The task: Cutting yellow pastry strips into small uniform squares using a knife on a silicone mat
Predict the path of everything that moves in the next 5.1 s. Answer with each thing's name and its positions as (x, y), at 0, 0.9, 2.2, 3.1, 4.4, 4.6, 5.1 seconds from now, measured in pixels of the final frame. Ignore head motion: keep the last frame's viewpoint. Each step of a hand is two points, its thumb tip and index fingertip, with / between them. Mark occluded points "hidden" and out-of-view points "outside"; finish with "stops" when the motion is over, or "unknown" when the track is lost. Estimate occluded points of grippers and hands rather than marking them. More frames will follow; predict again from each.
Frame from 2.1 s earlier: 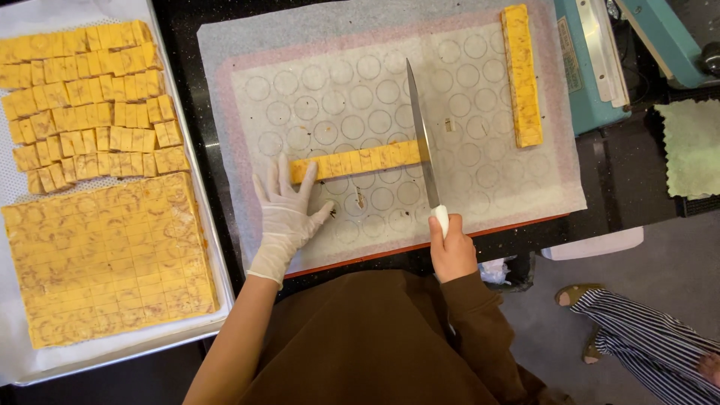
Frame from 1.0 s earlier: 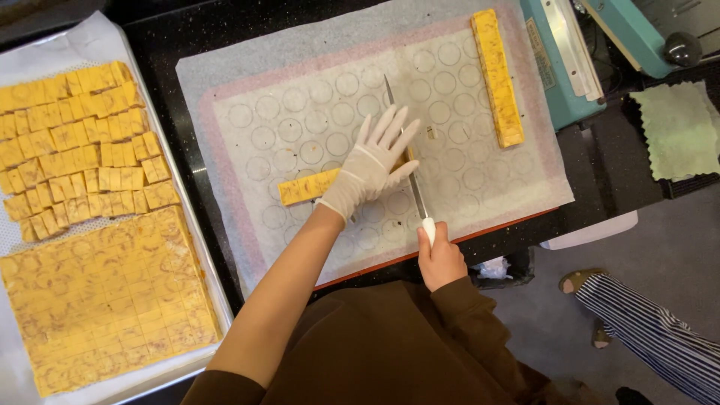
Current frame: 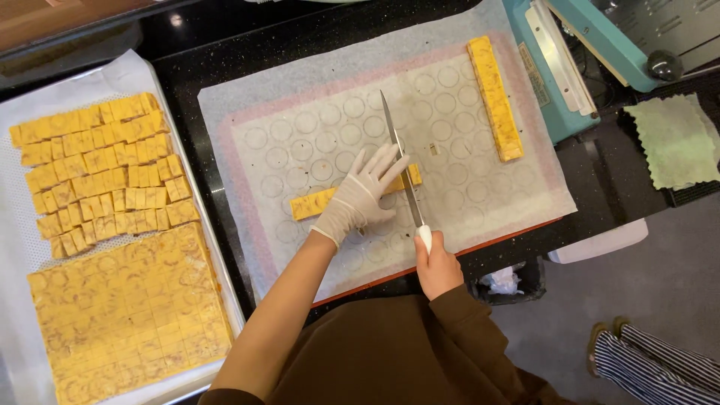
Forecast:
long knife with white handle: (406, 180) (402, 179) (395, 172) (382, 168) (389, 170) (389, 173) (386, 176)
yellow pastry strip: (356, 192) (356, 192) (340, 175) (336, 180) stops
left hand: (391, 217)/(406, 156) (372, 201)/(403, 159) (361, 182)/(358, 155) (366, 191)/(359, 146) (342, 160)/(341, 111) (335, 161)/(349, 116) (337, 167)/(372, 131)
right hand: (418, 237)/(426, 244) (412, 236)/(422, 243) (405, 224)/(416, 226) (396, 223)/(408, 227) (402, 229)/(412, 234) (401, 229)/(411, 233) (397, 231)/(406, 236)

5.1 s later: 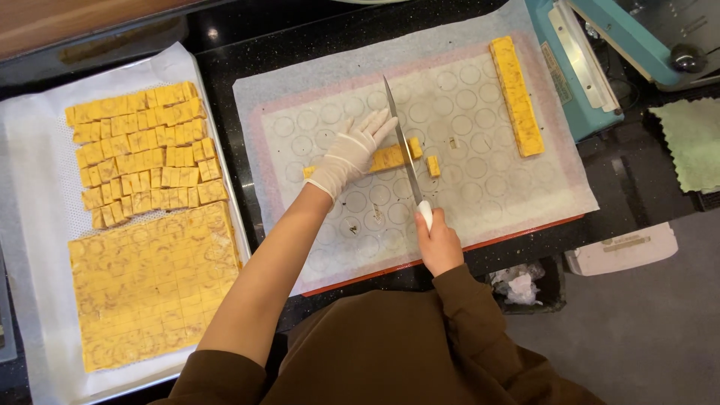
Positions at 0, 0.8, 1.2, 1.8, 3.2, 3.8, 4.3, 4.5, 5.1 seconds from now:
long knife with white handle: (408, 161) (407, 159) (407, 159) (406, 159) (396, 156) (394, 144) (384, 149) stops
yellow pastry strip: (362, 162) (362, 162) (362, 162) (362, 162) (362, 162) (352, 169) stops
left hand: (361, 154)/(396, 120) (378, 153)/(408, 130) (382, 159)/(408, 130) (378, 159)/(402, 129) (379, 187)/(400, 139) (371, 185)/(370, 147) (365, 181)/(369, 149) stops
right hand: (416, 214)/(425, 222) (416, 213)/(425, 220) (414, 215)/(425, 220) (413, 212)/(425, 215) (404, 212)/(418, 215) (401, 197)/(413, 202) (394, 202)/(406, 208) stops

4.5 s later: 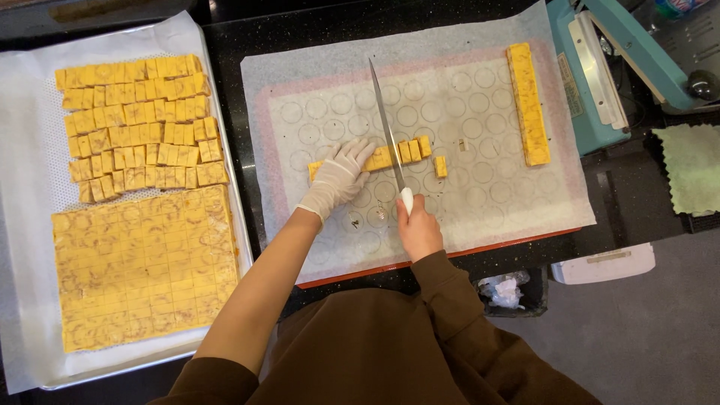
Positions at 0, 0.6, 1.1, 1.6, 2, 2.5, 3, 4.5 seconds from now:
long knife with white handle: (391, 146) (394, 151) (392, 150) (391, 145) (389, 142) (391, 156) (381, 153) (374, 147)
left hand: (368, 176)/(376, 144) (367, 176)/(375, 144) (367, 176)/(375, 144) (374, 179)/(392, 128) (378, 184)/(402, 134) (372, 181)/(369, 141) (366, 180)/(363, 150) (362, 186)/(355, 158)

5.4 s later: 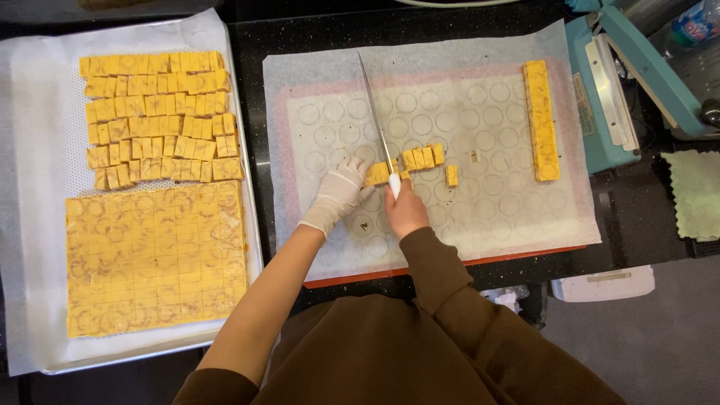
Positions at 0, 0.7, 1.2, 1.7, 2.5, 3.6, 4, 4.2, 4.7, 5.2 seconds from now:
long knife with white handle: (380, 133) (391, 166) (391, 166) (394, 168) (396, 168) (393, 165) (391, 161) (389, 148) (395, 159) (392, 169)
yellow pastry strip: (361, 177) (364, 185) (365, 186) (367, 186) (368, 187) (367, 186) (367, 186) (366, 183) (367, 188) (367, 190)
left hand: (372, 191)/(369, 164) (379, 199)/(377, 171) (381, 196)/(387, 150) (376, 194)/(392, 144) (374, 200)/(377, 170) (378, 197)/(389, 153) (379, 194)/(405, 156) (381, 185)/(403, 143) (371, 204)/(367, 172) (376, 204)/(371, 175)
right hand: (385, 188)/(398, 190) (401, 223)/(412, 227) (396, 225)/(409, 227) (396, 227)/(406, 231) (399, 223)/(406, 232) (395, 224)/(407, 228) (393, 218)/(405, 222) (390, 207)/(402, 211) (403, 216)/(412, 221) (399, 223)/(411, 228)

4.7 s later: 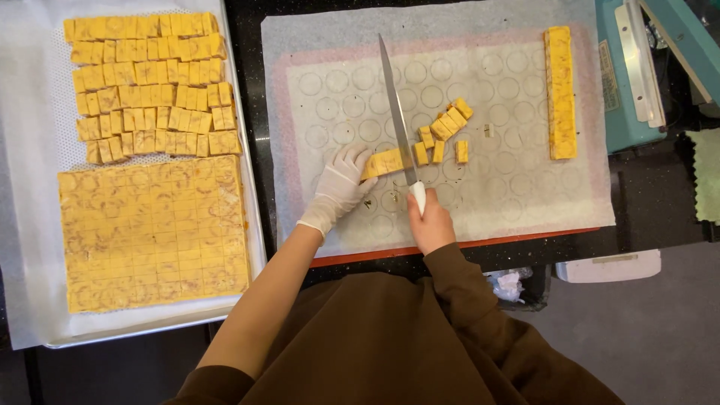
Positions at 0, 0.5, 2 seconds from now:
long knife with white handle: (402, 135) (397, 145) (385, 144)

